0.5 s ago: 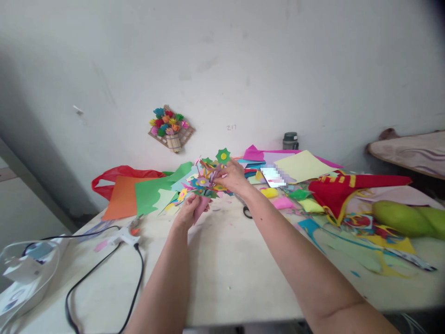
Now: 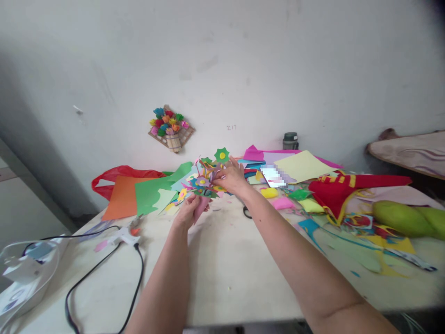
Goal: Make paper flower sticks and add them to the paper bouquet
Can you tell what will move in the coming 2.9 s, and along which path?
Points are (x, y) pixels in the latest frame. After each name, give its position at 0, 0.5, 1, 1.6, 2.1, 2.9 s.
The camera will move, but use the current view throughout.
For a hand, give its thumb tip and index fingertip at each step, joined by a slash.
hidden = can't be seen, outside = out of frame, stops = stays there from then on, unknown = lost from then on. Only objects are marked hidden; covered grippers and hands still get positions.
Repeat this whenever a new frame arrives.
green paper flower stick: (222, 157) (222, 159) (220, 161) (217, 161) (220, 161) (216, 169)
right hand: (212, 182)/(213, 180) (213, 182)/(213, 180) (212, 184)/(211, 182) (211, 184)/(211, 182) (213, 182)/(213, 178) (210, 182)/(206, 156)

